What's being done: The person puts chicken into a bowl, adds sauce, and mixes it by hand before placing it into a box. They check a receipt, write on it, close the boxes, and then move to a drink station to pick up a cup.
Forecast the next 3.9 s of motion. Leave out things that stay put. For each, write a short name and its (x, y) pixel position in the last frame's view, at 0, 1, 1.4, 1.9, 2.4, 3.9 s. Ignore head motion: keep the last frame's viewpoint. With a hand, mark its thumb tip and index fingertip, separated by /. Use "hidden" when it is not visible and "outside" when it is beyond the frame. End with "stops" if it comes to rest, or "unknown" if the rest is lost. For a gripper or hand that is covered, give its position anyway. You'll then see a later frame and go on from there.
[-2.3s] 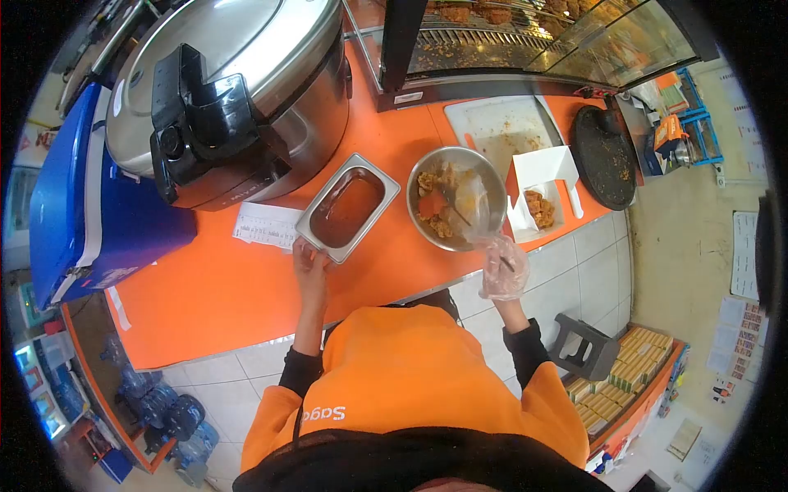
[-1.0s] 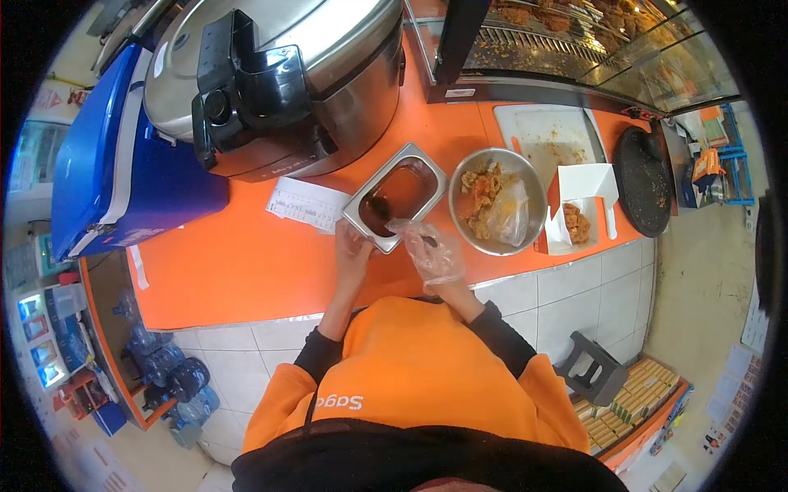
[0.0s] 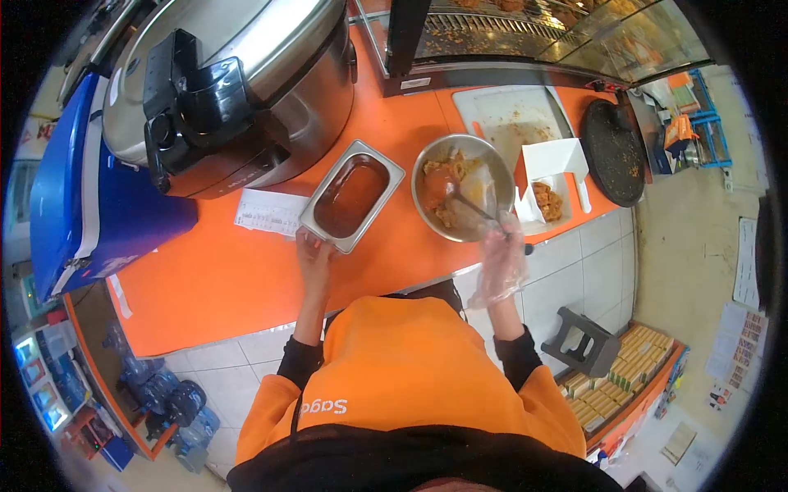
small black ladle: (474, 207) (474, 201) (375, 204) (367, 221) stops
left hand: (330, 240)/(316, 224) (329, 239)/(315, 224) (318, 252)/(301, 236) (444, 329)/(411, 323) (261, 273)/(226, 278) (501, 246)/(500, 236)
right hand: (514, 233)/(501, 225) (492, 236)/(491, 230) (398, 234)/(393, 213) (431, 303)/(448, 255) (506, 243)/(508, 232) (502, 192)/(475, 189)

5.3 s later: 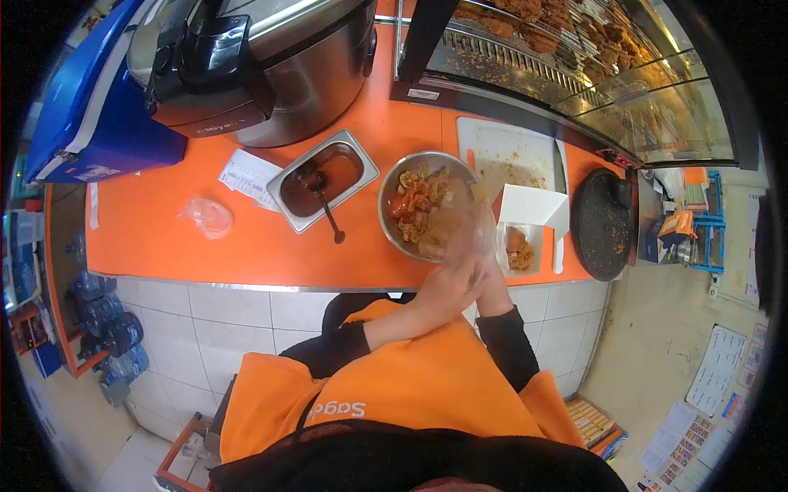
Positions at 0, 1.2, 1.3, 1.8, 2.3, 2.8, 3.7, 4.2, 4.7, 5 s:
left hand: (479, 279)/(479, 270) (389, 232)/(381, 211) (389, 233)/(381, 212) (391, 236)/(383, 215) (390, 236)/(381, 217) (387, 237)/(379, 217) (380, 230)/(376, 210) (379, 228)/(376, 209) stops
right hand: (485, 187)/(456, 180) (426, 219)/(410, 190) (421, 224)/(405, 206) (424, 222)/(418, 201) (421, 225)/(423, 188) (428, 215)/(421, 184) (434, 228)/(426, 189) (438, 223)/(425, 182) (432, 227)/(422, 197) (432, 229)/(417, 197)

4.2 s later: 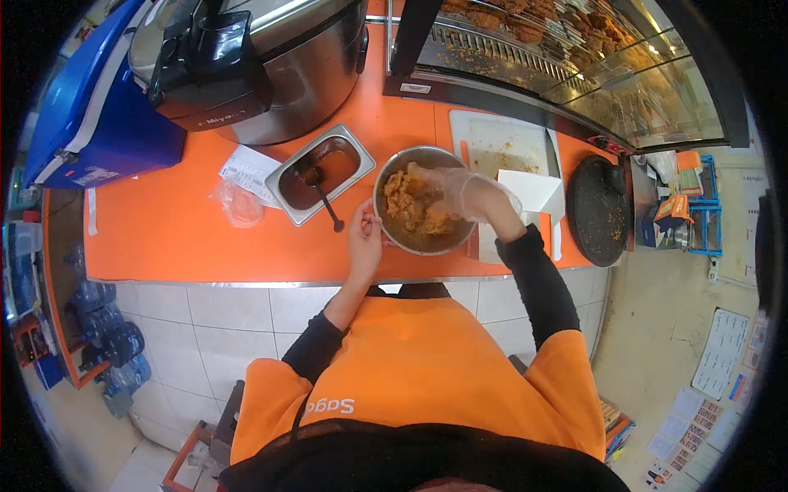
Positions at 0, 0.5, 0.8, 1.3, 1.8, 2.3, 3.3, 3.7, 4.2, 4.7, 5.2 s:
fried chicken pieces: (412, 202) (409, 203) (406, 199) (415, 205) (413, 204) (413, 207) (411, 201) (422, 206) (408, 206) (525, 187) (424, 212)
left hand: (378, 217)/(374, 199) (375, 215)/(373, 197) (374, 213)/(372, 196) (372, 209)/(373, 195) (374, 210)/(374, 194) (372, 211)/(372, 195) (373, 207)/(374, 191) (376, 228)/(369, 208) (390, 235)/(376, 215) (453, 293)/(460, 275) (467, 276)/(480, 260)
right hand: (435, 209)/(421, 170) (430, 213)/(418, 185) (429, 217)/(414, 186) (429, 209)/(414, 195) (431, 202)/(414, 177) (437, 212)/(431, 188) (434, 207)/(429, 183) (455, 214)/(439, 184) (429, 208)/(415, 193) (526, 205)/(520, 191) (492, 246)/(493, 229)

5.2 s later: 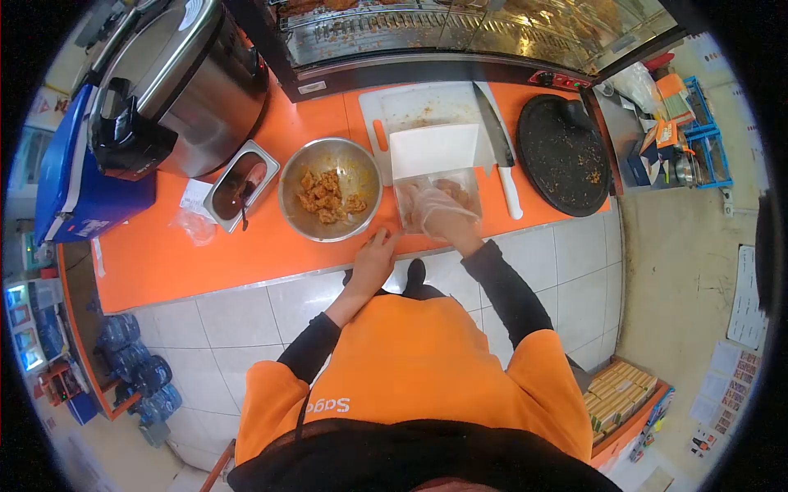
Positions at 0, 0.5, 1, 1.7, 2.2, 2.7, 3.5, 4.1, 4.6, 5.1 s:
fried chicken pieces: (327, 197) (327, 197) (314, 197) (344, 163) (417, 207) (413, 205) (403, 192) (395, 182) (417, 203) (414, 207)
left hand: (392, 252)/(401, 232) (372, 263)/(377, 249) (304, 235)/(290, 222) (299, 233)/(286, 219) (299, 232)/(286, 219) (300, 231)/(288, 218) (299, 227)/(286, 211) (296, 222)/(288, 207) stops
right hand: (414, 215)/(411, 197) (432, 206)/(423, 190) (324, 206)/(305, 192) (359, 178)/(347, 160) (423, 213)/(405, 193) (432, 204)/(413, 189) (348, 208)/(349, 202) (390, 199)/(380, 183) (424, 205)/(422, 190) (422, 196)/(422, 189)

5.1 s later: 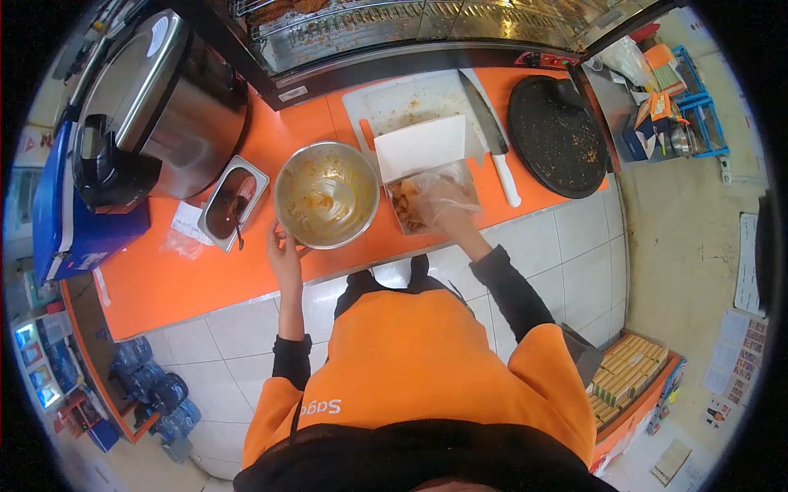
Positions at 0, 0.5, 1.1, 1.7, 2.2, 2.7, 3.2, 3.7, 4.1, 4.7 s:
round steel mixing bowl: (326, 196) (326, 195) (310, 202) stops
long paper receipt: (188, 221) (188, 221) (188, 221) (188, 221) (188, 221) (188, 221) (159, 231) (94, 284) (108, 218) (583, 230)
left hand: (291, 231)/(280, 218) (292, 235)/(283, 222) (351, 265)/(306, 252) (306, 223)/(278, 201) (300, 222)/(280, 192) (326, 284)/(322, 272) (292, 291)/(277, 277) (76, 289)/(79, 256) (46, 204)/(67, 138) (637, 114)/(654, 95)
right hand: (416, 195)/(415, 188) (423, 208)/(414, 194) (317, 197)/(318, 193) (316, 210)/(317, 197) (352, 267)/(336, 248) (174, 226)/(177, 219) (165, 226)/(163, 218) (98, 281)/(96, 273) (190, 263)/(187, 250) (551, 296)/(535, 279)

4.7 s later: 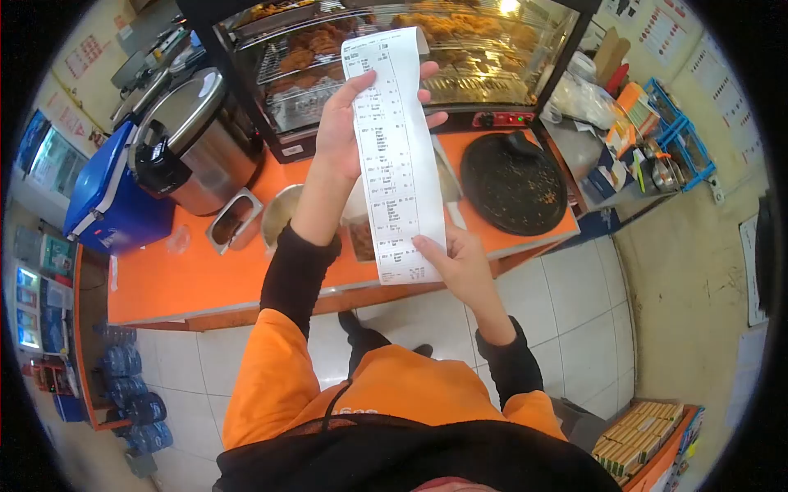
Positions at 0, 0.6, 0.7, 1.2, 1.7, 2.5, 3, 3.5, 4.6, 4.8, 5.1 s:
white takeaway box with lid: (359, 228) (359, 228) (359, 228) (359, 228) (359, 228) (516, 213) (675, 249) (655, 222) hidden hidden hidden
long paper receipt: (395, 157) (474, 152) (474, 149) (351, 216) (268, 348) (488, 255) (608, 228) (621, 220) (706, 349) (701, 384) (696, 427)
fried chicken pieces: (363, 240) (363, 240) (363, 240) (363, 240) (363, 240) (504, 228) (671, 257) (651, 230) hidden hidden hidden
left hand: (362, 70)/(421, 61) (462, 50)/(516, 61) (459, 44)/(517, 56) (336, 185)/(347, 143) (262, 348)/(263, 319) (496, 244)/(501, 250) (617, 208)/(612, 214) (628, 207)/(618, 202) (717, 339)/(716, 338) (718, 369)/(716, 369) (712, 417)/(711, 417)
right hand: (416, 240)/(408, 233) (483, 243)/(472, 228) (482, 242)/(470, 227) (403, 271)/(391, 267) (475, 212)/(480, 210) (541, 244)/(534, 241) (660, 262)/(653, 261) (654, 242)/(648, 241) (697, 358)/(693, 358) (694, 393)/(690, 392) (689, 432)/(687, 430)

